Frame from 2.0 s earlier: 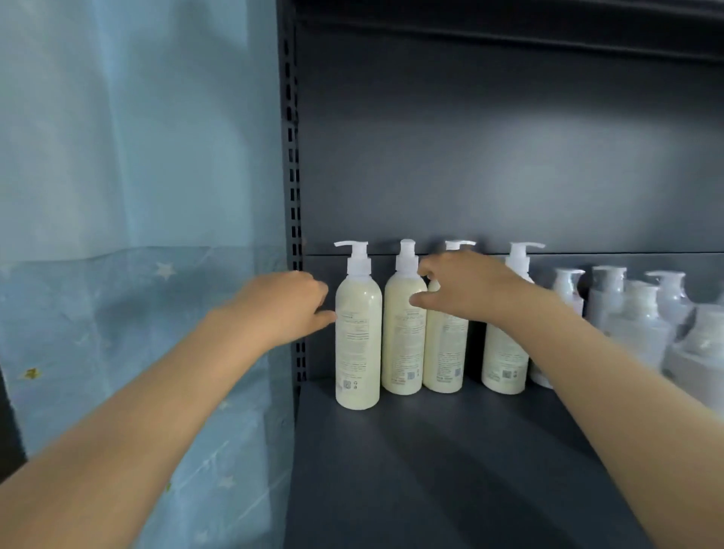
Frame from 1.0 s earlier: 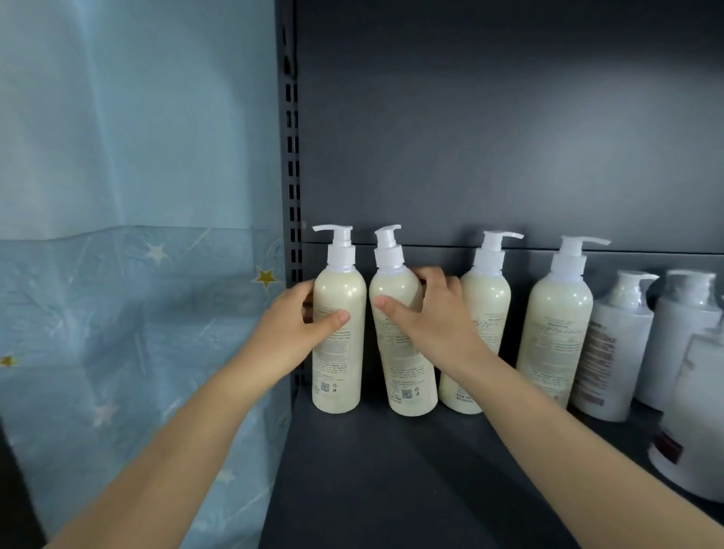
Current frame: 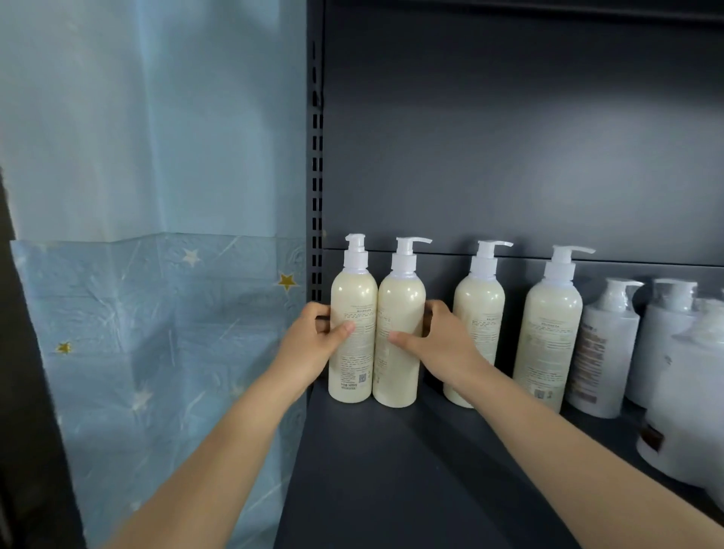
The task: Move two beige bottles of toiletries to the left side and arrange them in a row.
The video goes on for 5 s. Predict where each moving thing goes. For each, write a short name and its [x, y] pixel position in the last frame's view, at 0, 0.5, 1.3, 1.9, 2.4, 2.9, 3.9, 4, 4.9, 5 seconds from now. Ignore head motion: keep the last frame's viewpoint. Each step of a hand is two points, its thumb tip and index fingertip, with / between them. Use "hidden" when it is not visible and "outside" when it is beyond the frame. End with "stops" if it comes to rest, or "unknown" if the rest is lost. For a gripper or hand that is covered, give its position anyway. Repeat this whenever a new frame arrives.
beige pump bottle: [547, 342] [547, 342] [547, 342] [547, 342] [547, 342] [547, 342] [547, 342] [547, 342] [529, 339] [521, 339]
left hand: [354, 319]/[339, 310] [352, 323]/[339, 303] [359, 337]/[330, 313] [362, 342]/[338, 327] [364, 343]/[337, 327] [349, 333]/[340, 319] [520, 228]/[492, 216] [511, 224]/[486, 210] [491, 261]/[487, 254] [481, 260]/[480, 253]
right hand: [388, 331]/[415, 304] [395, 322]/[414, 311] [383, 329]/[415, 311] [396, 333]/[409, 315] [397, 334]/[410, 315] [444, 364]/[456, 336] [625, 263]/[611, 235] [597, 260]/[594, 240] [519, 268]/[513, 257] [509, 266]/[503, 256]

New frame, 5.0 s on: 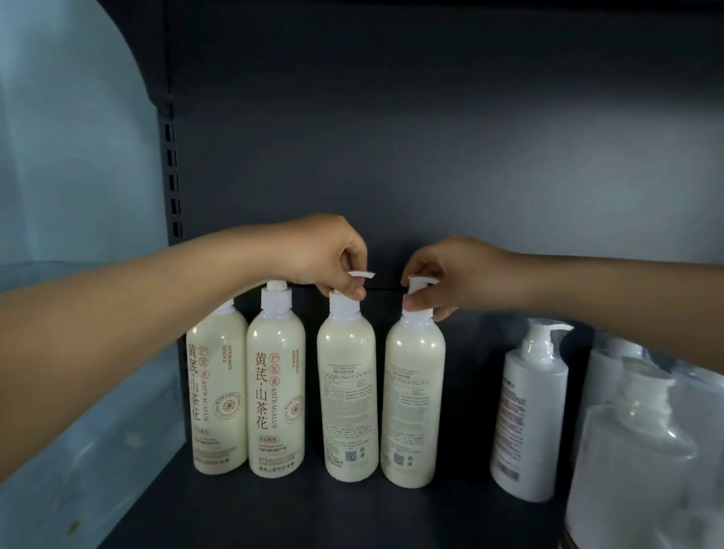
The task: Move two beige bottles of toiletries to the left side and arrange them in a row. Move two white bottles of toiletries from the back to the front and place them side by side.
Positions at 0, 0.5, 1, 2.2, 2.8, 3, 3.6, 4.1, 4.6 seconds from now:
beige pump bottle: [347, 394] [338, 395] [334, 396] [331, 395] [329, 395] [328, 396] [348, 297] stops
beige pump bottle: [413, 398] [405, 400] [395, 401] [394, 397] [390, 396] [391, 397] [392, 405] stops
left hand: [367, 296]/[362, 288] [372, 310]/[350, 287] [348, 314]/[369, 280] [351, 305]/[357, 282] [351, 305]/[356, 276] [345, 304]/[345, 270] [489, 265]/[457, 244] unknown
right hand: [398, 304]/[399, 290] [409, 320]/[394, 288] [384, 318]/[389, 302] [398, 320]/[387, 298] [386, 320]/[392, 299] [399, 326]/[393, 302] [654, 321]/[623, 266] unknown

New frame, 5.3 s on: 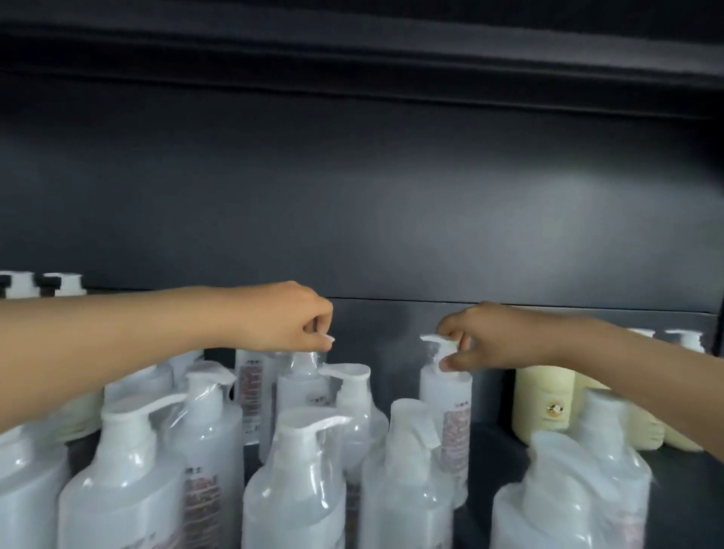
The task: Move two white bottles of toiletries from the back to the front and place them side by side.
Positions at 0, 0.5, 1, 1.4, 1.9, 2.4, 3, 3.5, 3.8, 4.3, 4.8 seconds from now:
white pump bottle with red label: [303, 398] [300, 402] [368, 375] [399, 391] [399, 394] [393, 393] [392, 393] [393, 397] [393, 399] [394, 395] [392, 392]
white pump bottle with red label: [446, 428] [445, 429] [438, 382] [446, 389] [445, 390] [439, 392] [441, 394] [439, 395] [441, 397] [442, 394] [440, 390]
left hand: [335, 344]/[320, 341] [337, 351]/[323, 353] [387, 311]/[373, 309] [420, 330]/[406, 324] [409, 347]/[408, 335] [412, 345]/[395, 330] [410, 355]/[396, 334] [400, 365]/[413, 346] [419, 361]/[412, 350] [404, 366]/[411, 330] [401, 356]/[403, 335]
right hand: [434, 365]/[442, 349] [425, 356]/[433, 354] [433, 323]/[431, 319] [436, 329]/[434, 324] [447, 351]/[437, 337] [427, 348]/[436, 345] [443, 361]/[435, 344] [445, 369]/[428, 353] [428, 370]/[425, 347] [445, 378]/[437, 355] [445, 354]/[441, 353]

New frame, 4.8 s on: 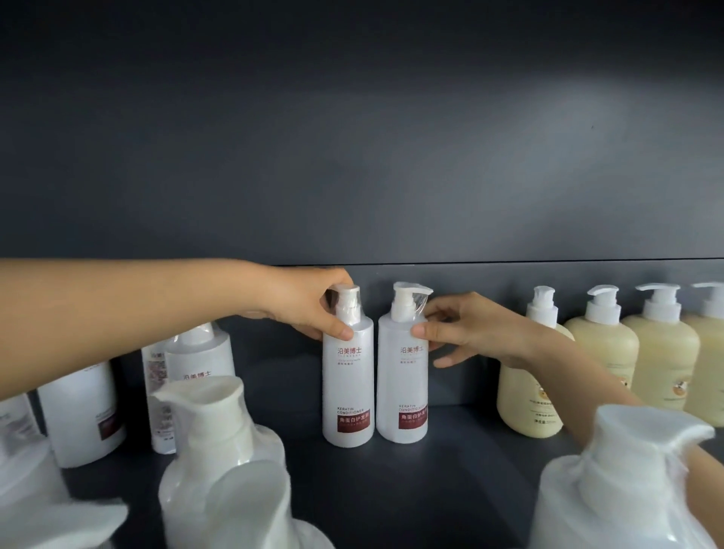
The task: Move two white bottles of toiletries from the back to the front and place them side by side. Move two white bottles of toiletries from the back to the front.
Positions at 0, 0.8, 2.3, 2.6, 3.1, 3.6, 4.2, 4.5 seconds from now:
white pump bottle with red label: [403, 376] [404, 379] [364, 363] stops
white pump bottle with red label: [157, 393] [157, 393] [157, 393] [152, 384] [179, 373] [206, 381] [205, 382] [197, 384]
white pump bottle with red label: [200, 368] [200, 368] [200, 368] [192, 380] [219, 387] [278, 383] [279, 384] [283, 386]
left hand: [352, 337]/[357, 309] [343, 307]/[334, 276] [119, 268]/[132, 251] [166, 304]/[170, 290] [205, 304]/[199, 294] [234, 304]/[228, 296] [244, 300]/[230, 297] [218, 306]/[243, 299]
right hand: [409, 331]/[406, 328] [408, 335]/[429, 335] [177, 301]/[207, 282] [165, 321]/[200, 315] [215, 298]/[222, 288] [268, 309]/[275, 300] [279, 310]/[271, 299] [268, 312]/[280, 296]

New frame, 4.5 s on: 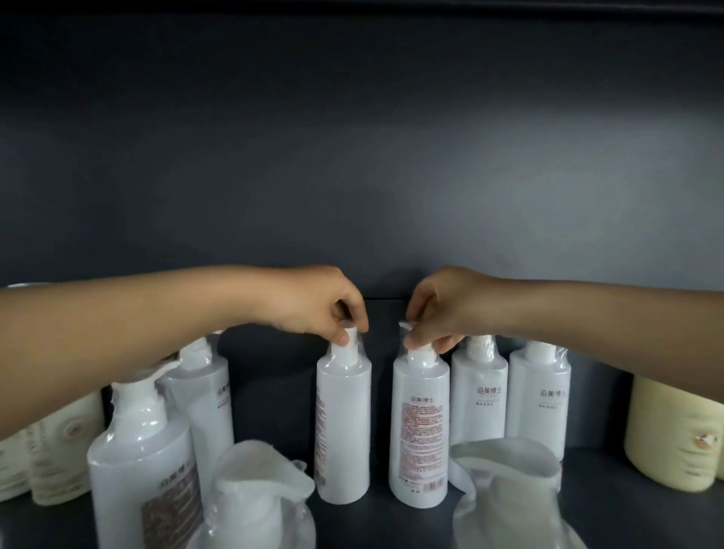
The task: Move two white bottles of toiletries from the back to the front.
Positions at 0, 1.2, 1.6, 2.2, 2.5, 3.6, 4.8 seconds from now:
white pump bottle with red label: [343, 426] [351, 425] [350, 426] [361, 421] [358, 423] [332, 418] [332, 418]
white pump bottle with red label: [420, 428] [415, 433] [412, 429] [417, 421] [414, 421] [417, 402] [417, 402]
white pump bottle with red label: [204, 413] [204, 413] [204, 413] [204, 413] [204, 413] [204, 413] [166, 431]
white pump bottle with red label: [145, 481] [145, 481] [145, 481] [145, 481] [145, 481] [145, 481] [170, 445]
left hand: [348, 340]/[366, 332] [365, 339]/[364, 335] [363, 340]/[360, 334] [383, 329]/[376, 323] [372, 335]/[368, 326] [132, 269]/[131, 255] [211, 334]/[210, 336]
right hand: [402, 347]/[404, 329] [414, 354]/[398, 339] [400, 351]/[412, 341] [405, 341]/[418, 328] [398, 346]/[419, 333] [261, 317]/[280, 277] [143, 398]/[178, 379]

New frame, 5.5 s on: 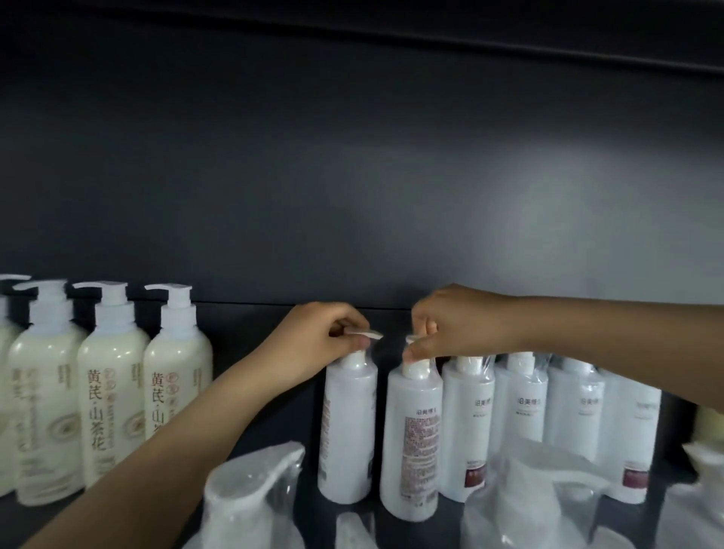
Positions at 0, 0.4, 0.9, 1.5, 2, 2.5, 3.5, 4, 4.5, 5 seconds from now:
white pump bottle with red label: [347, 428] [349, 431] [347, 434] [346, 433] [357, 432] [354, 428] [352, 410] stops
white pump bottle with red label: [412, 439] [412, 440] [410, 439] [414, 438] [412, 435] [409, 429] [419, 456] stops
large white pump bottle: [249, 526] [249, 526] [249, 526] [249, 526] [249, 526] [249, 526] [249, 526] [249, 526] outside [241, 543]
left hand: [373, 340]/[373, 328] [372, 352]/[355, 338] [358, 355]/[364, 341] [370, 381]/[348, 352] [368, 389]/[373, 355] [360, 399]/[366, 357] [314, 323]/[285, 319] [272, 403]/[240, 412] [300, 488]/[267, 478] [290, 450]/[262, 431]
right hand: [396, 354]/[424, 340] [407, 362]/[404, 350] [429, 366]/[393, 341] [377, 352]/[421, 335] [404, 364]/[405, 347] [405, 364]/[401, 343] [440, 345]/[428, 307] [468, 406]/[466, 369] outside/[518, 542] outside

